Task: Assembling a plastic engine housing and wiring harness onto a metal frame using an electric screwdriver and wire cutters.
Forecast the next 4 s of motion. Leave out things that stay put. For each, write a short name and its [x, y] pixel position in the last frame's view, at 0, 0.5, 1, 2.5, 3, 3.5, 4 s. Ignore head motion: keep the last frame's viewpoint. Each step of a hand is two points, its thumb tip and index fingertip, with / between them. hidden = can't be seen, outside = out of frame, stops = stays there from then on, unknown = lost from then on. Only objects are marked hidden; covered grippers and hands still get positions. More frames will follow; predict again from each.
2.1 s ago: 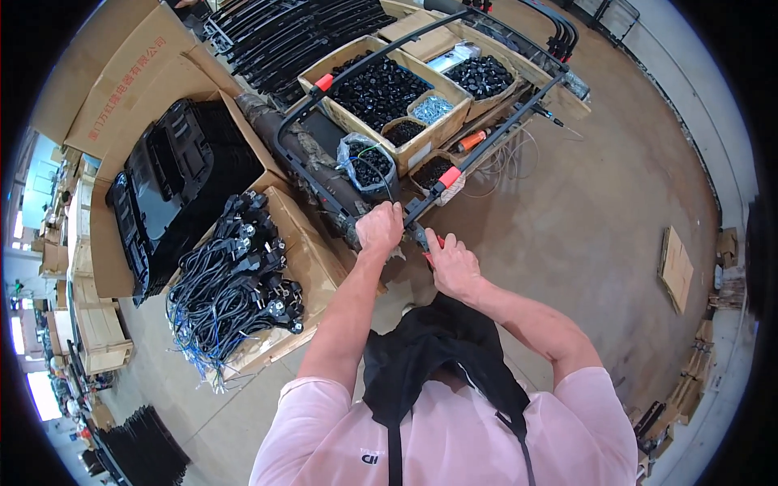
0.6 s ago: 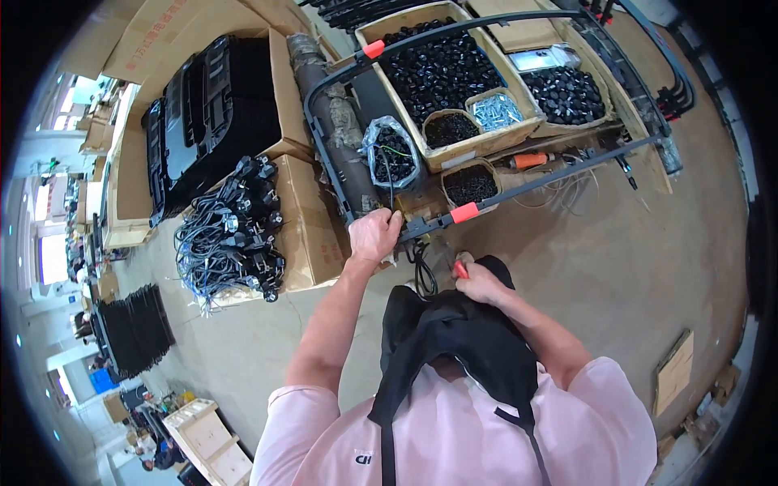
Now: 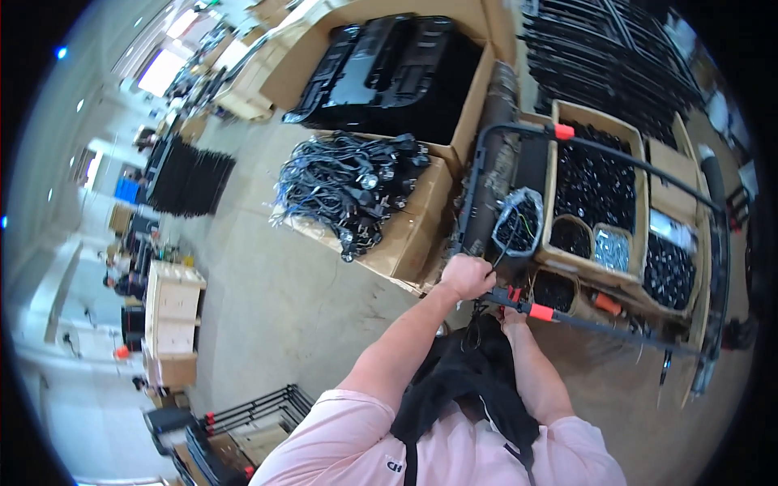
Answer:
black vented plastic housing cover: [395, 63] [395, 63] [391, 46] [505, 149] [502, 200] [491, 208] [488, 206]
left hand: [491, 274]/[478, 277] [495, 267]/[488, 248] [340, 105]/[342, 116] [474, 235]/[467, 215] [406, 297]/[416, 292] [461, 280]/[445, 266] [458, 280]/[442, 263]
right hand: [502, 294]/[503, 297] [509, 306]/[508, 307] [546, 361]/[549, 358] [523, 150]/[515, 149] [510, 205]/[506, 202] [500, 209]/[496, 209] [496, 208]/[492, 208]

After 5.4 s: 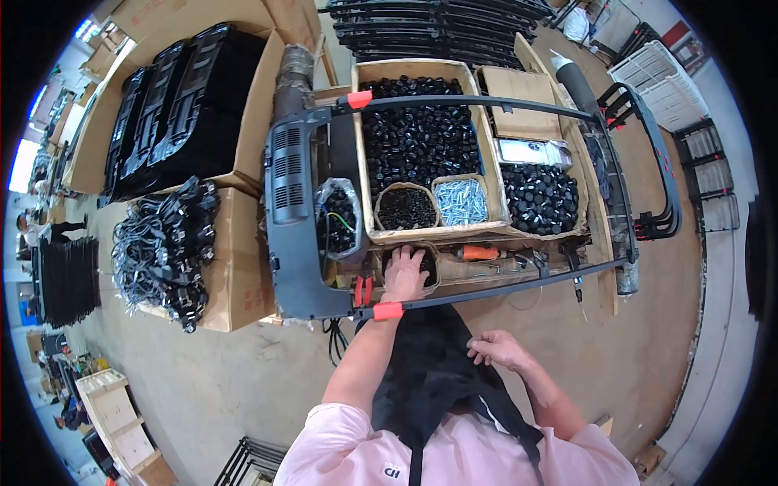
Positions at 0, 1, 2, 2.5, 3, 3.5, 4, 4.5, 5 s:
orange power screwdriver: [479, 253] [483, 249] [485, 340] [495, 350] [497, 256] [391, 392] [357, 315] [282, 222] [250, 187]
handful of small black screws: hidden [410, 259] [407, 260] [412, 260] [383, 331] [338, 339] [329, 299] [320, 266] [324, 272]
left hand: [422, 273]/[419, 253] [419, 255]/[418, 254] [411, 247]/[417, 245] [413, 248]/[419, 250] [381, 315]/[389, 311] [312, 320]/[326, 314] [303, 272]/[317, 270] [299, 245]/[318, 242] [312, 246]/[328, 248]
right hand: [471, 342]/[468, 346] [477, 239]/[474, 245] [497, 316]/[491, 320] [505, 334]/[501, 326] [501, 265]/[479, 202] [377, 374]/[344, 353] [354, 313]/[334, 274] [288, 238]/[286, 193] [257, 205]/[257, 172]

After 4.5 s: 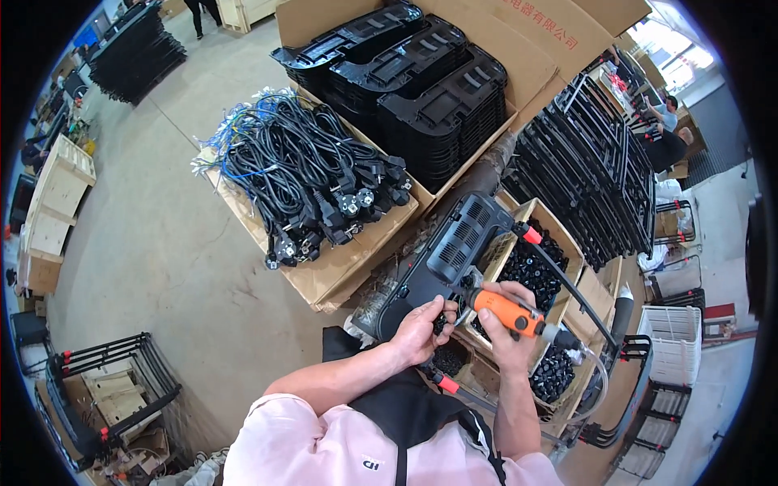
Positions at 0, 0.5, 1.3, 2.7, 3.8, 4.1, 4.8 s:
orange power screwdriver: [507, 312] [482, 254] [463, 249] [465, 232] stops
left hand: [437, 297]/[452, 308] [436, 301]/[445, 313] [439, 303]/[446, 307] [459, 250]/[446, 243] [416, 277]/[422, 286] [413, 310]/[419, 311] [416, 303]/[419, 312]
right hand: [483, 313]/[504, 286] [459, 256]/[474, 233] [440, 255]/[451, 228] [440, 247]/[449, 226] [440, 246]/[443, 224] stops

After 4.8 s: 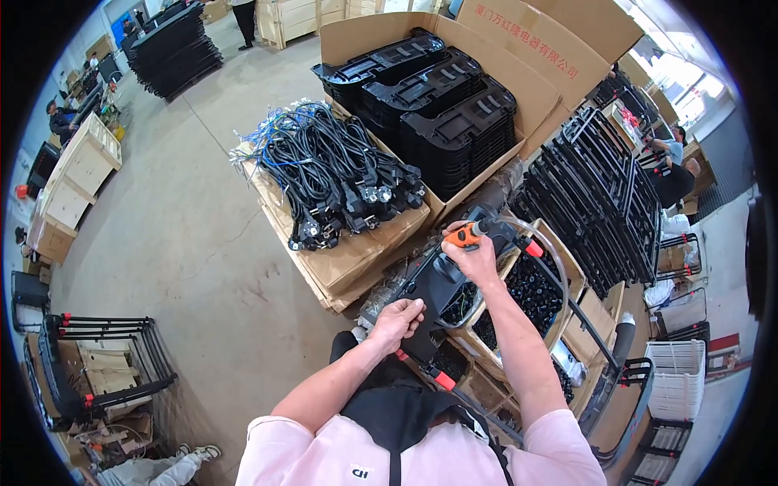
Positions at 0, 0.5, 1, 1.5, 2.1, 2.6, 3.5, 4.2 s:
orange power screwdriver: [464, 236] [490, 324] [478, 401] [505, 410] [476, 403] [471, 406] [453, 373] [484, 374]
handful of small black screws: hidden [415, 339] [413, 388] hidden hidden hidden hidden [379, 359]
left hand: [422, 302]/[424, 311] [418, 314]/[425, 323] [416, 363]/[425, 368] [422, 360]/[430, 364] [422, 334]/[428, 336] [423, 334]/[425, 337] [422, 339]/[428, 338] [391, 340]/[400, 343]
right hand: [446, 245]/[450, 231] [467, 326]/[480, 299] [458, 401]/[474, 378] [486, 406]/[508, 386] [456, 396]/[479, 380] [451, 399]/[474, 383] [433, 374]/[443, 357] [458, 374]/[477, 349]

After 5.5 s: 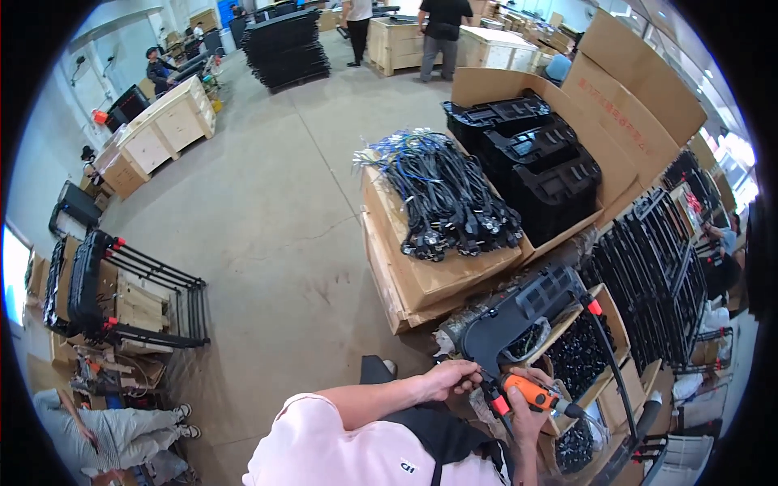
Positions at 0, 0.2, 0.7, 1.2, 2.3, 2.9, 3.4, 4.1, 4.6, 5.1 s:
orange power screwdriver: [530, 392] [526, 396] [519, 398] [520, 390] [499, 374] [527, 375] [532, 370] [521, 366] [521, 349] [515, 335]
handful of small black screws: [463, 382] [460, 378] [464, 379] [456, 389] [452, 385] [453, 373] [463, 363] [471, 356] [469, 362] hidden
left hand: [477, 366]/[481, 372] [475, 359]/[478, 368] [474, 357]/[479, 366] [465, 372]/[473, 381] [461, 369]/[468, 377] [468, 355]/[472, 363] [473, 345]/[482, 346] [480, 339]/[489, 341] [480, 344]/[486, 351] [476, 350]/[481, 359]
right hand: [513, 391]/[532, 372] [507, 393]/[526, 373] [501, 393]/[520, 375] [501, 385]/[519, 367] [481, 372]/[491, 355] [507, 374]/[525, 353] [511, 368]/[529, 348] [501, 362]/[518, 342] [501, 344]/[520, 329] [495, 330]/[509, 316]

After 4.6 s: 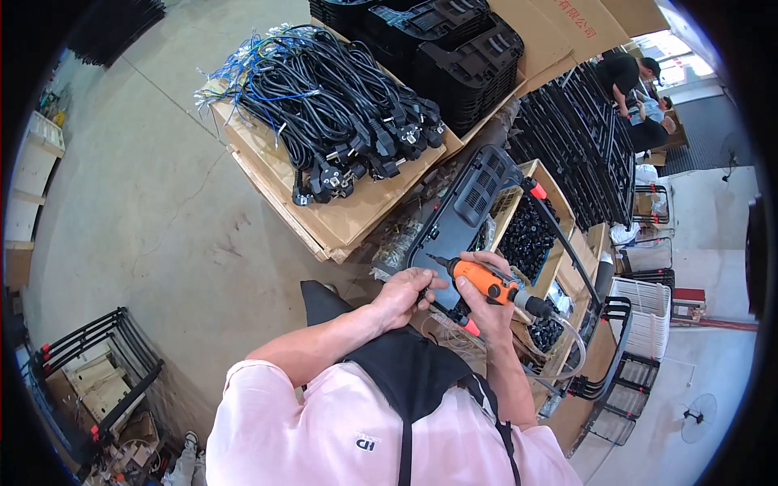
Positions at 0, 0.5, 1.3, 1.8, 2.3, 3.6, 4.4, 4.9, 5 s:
orange power screwdriver: [485, 282] [472, 262] [485, 267] [541, 274] [572, 246] [554, 173] [572, 176] [569, 171] [566, 166]
handful of small black screws: [422, 294] hidden hidden [462, 262] [504, 250] [502, 215] [505, 194] stops
left hand: [428, 270]/[436, 275] [426, 280]/[434, 288] [412, 264]/[414, 277] [467, 237]/[476, 244] [504, 228]/[513, 235] [505, 197]/[509, 205] [504, 175]/[510, 179] stops
right hand: [461, 282]/[477, 256] [445, 262]/[457, 239] [458, 266]/[474, 241] [520, 273]/[536, 250] [557, 245]/[565, 225] [544, 174]/[544, 165] [561, 175]/[563, 160] [558, 170]/[560, 155] [554, 164]/[556, 150]

